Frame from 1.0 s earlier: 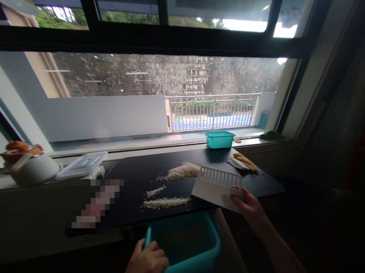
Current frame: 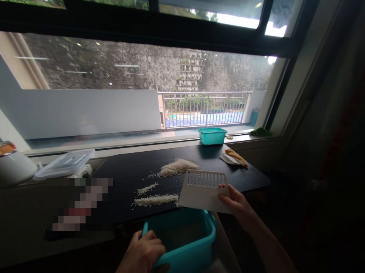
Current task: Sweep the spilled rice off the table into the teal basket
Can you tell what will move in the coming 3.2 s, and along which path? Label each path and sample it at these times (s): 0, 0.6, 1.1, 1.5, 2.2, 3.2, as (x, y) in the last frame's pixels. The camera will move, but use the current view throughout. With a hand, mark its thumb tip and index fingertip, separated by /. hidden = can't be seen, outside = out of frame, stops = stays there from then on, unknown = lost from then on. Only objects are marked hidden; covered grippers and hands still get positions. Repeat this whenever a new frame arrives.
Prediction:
white slotted plastic scraper: (204, 190) (201, 191) (195, 188) (191, 185) (194, 191) (187, 188)
right hand: (219, 192)/(216, 187) (215, 193)/(212, 188) (207, 190)/(206, 183) (203, 187)/(203, 180) (207, 192)/(206, 186) (201, 190)/(200, 182)

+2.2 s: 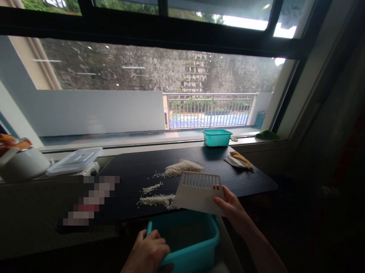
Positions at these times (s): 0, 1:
white slotted plastic scraper: (199, 193) (193, 189)
right hand: (213, 194)/(212, 188) (206, 191)/(205, 184)

